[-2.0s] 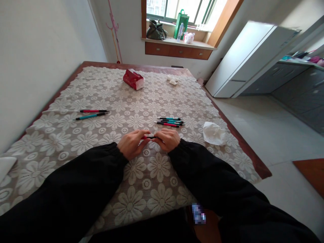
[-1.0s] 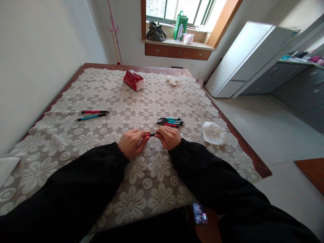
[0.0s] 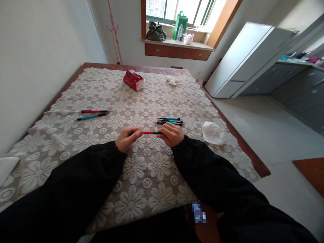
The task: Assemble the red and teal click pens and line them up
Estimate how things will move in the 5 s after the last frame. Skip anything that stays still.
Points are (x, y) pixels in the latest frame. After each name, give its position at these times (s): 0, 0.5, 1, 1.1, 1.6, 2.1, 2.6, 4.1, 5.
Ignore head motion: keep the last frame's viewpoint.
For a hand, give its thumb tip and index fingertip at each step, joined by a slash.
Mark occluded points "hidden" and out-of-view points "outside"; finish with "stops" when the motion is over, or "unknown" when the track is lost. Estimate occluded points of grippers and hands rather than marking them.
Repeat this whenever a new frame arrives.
red click pen: (147, 133) (149, 132) (149, 132) (149, 133) (148, 132) (149, 140) (149, 134) (167, 126) (169, 126)
teal click pen: (92, 117) (92, 117) (92, 117) (92, 117) (92, 117) (92, 117) (92, 117) (92, 117) (122, 122)
left hand: (144, 131)/(134, 140) (143, 129)/(134, 139) (141, 128)/(135, 139) (141, 129)/(135, 139) (147, 135)/(148, 133) (149, 142)/(150, 140) (148, 137)/(148, 136) (108, 119)/(113, 109) unknown
right hand: (156, 136)/(159, 135) (157, 134)/(159, 134) (156, 136)/(158, 135) (157, 135)/(158, 135) (163, 128)/(159, 125) (166, 125)/(164, 124) (162, 129)/(160, 129) (165, 128)/(159, 123) (168, 128)/(160, 117)

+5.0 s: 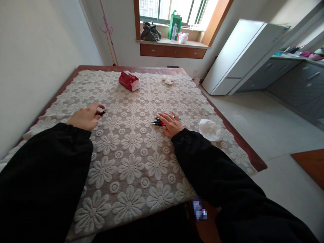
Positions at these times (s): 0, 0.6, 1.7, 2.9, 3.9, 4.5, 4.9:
teal click pen: (113, 122) (144, 127) (148, 135) (147, 137) (143, 134) (145, 132) (146, 133)
right hand: (164, 127)/(156, 116) (157, 129)/(154, 128) (153, 135)/(157, 136) (151, 139)/(152, 137) (152, 138)/(153, 138) (147, 138)/(148, 134) (147, 138)/(148, 135)

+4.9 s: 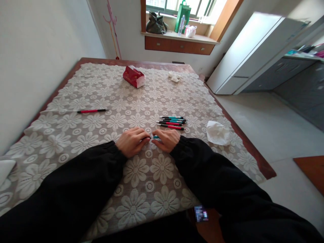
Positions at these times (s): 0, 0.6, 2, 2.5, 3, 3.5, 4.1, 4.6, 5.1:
teal click pen: (155, 137) hidden hidden (163, 137) hidden hidden (153, 140) (145, 142) (139, 134)
left hand: (149, 139)/(150, 138) (145, 137)/(153, 135) (148, 137)/(148, 137) (149, 138)/(148, 137) (148, 139)/(149, 138) (149, 138)/(149, 137) (148, 139)/(151, 138) (150, 143)/(151, 140) (146, 135)/(149, 132)
right hand: (152, 139)/(153, 136) (154, 135)/(155, 136) (157, 136)/(155, 136) (155, 139)/(156, 137) (165, 134)/(160, 132) (154, 141)/(150, 140) (154, 141)/(152, 144) (152, 147)/(146, 147) (156, 138)/(151, 139)

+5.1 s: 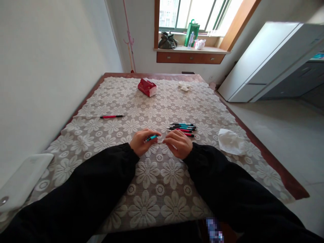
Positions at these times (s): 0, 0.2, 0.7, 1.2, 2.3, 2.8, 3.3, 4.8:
teal click pen: (151, 138) (152, 139) (152, 129) (156, 139) (155, 136) (156, 137) (158, 139) hidden
thin white pen refill: (161, 140) (161, 138) (164, 138) (175, 133) hidden hidden hidden (167, 134)
left hand: (158, 139)/(161, 136) (156, 137)/(162, 133) (153, 132)/(153, 131) (158, 141)/(162, 137) (156, 138)/(160, 135) (158, 139)/(160, 135) (159, 141)/(160, 138) (155, 140)/(166, 137)
right hand: (167, 143)/(163, 143) (165, 144)/(160, 142) (170, 136)/(168, 139) (171, 137)/(171, 135) (160, 151)/(158, 152) (162, 147)/(160, 149) (163, 145)/(161, 147) (170, 139)/(169, 141)

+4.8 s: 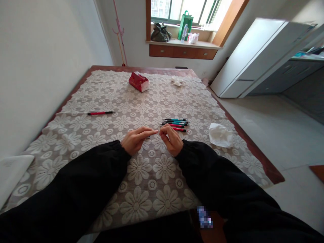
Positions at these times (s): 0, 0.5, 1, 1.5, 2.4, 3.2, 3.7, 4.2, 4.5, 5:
thin white pen refill: (158, 130) (159, 130) (159, 130) hidden hidden (182, 130) (182, 131) (184, 132) (184, 129) (183, 132)
left hand: (147, 137)/(158, 133) (148, 137)/(157, 133) (147, 136)/(157, 132) (149, 138)/(152, 133) stops
right hand: (162, 135)/(160, 137) (160, 136)/(158, 138) (161, 134)/(160, 137) (159, 135)/(157, 135) (157, 137)/(151, 133) (156, 139)/(158, 139) (155, 140)/(157, 139) (157, 137)/(157, 136) stops

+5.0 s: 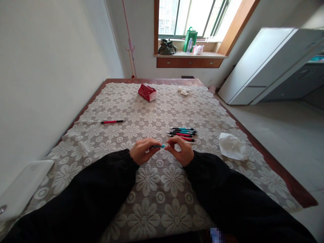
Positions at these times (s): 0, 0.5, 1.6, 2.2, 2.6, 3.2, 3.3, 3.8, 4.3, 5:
teal click pen: (159, 146) (159, 147) (157, 142) (159, 146) (159, 146) (156, 140) (153, 136) (152, 139) (153, 140) (155, 146)
thin white pen refill: (191, 142) (190, 144) hidden hidden hidden (167, 137) (154, 130) hidden hidden (166, 147)
left hand: (159, 149)/(162, 146) (159, 150)/(162, 147) (155, 144)/(161, 141) (159, 149)/(163, 145) (159, 150)/(162, 146) (156, 144)/(156, 138) (154, 142)/(153, 135) (153, 142)/(154, 136) (153, 143)/(154, 138) (156, 149)/(160, 146)
right hand: (165, 147)/(167, 145) (165, 150)/(165, 148) (169, 146)/(166, 147) (168, 146)/(166, 147) (166, 148)/(165, 150) (170, 151)/(161, 148) (170, 150)/(162, 153) (161, 156)/(154, 146) (161, 156)/(155, 148) (164, 148)/(163, 149)

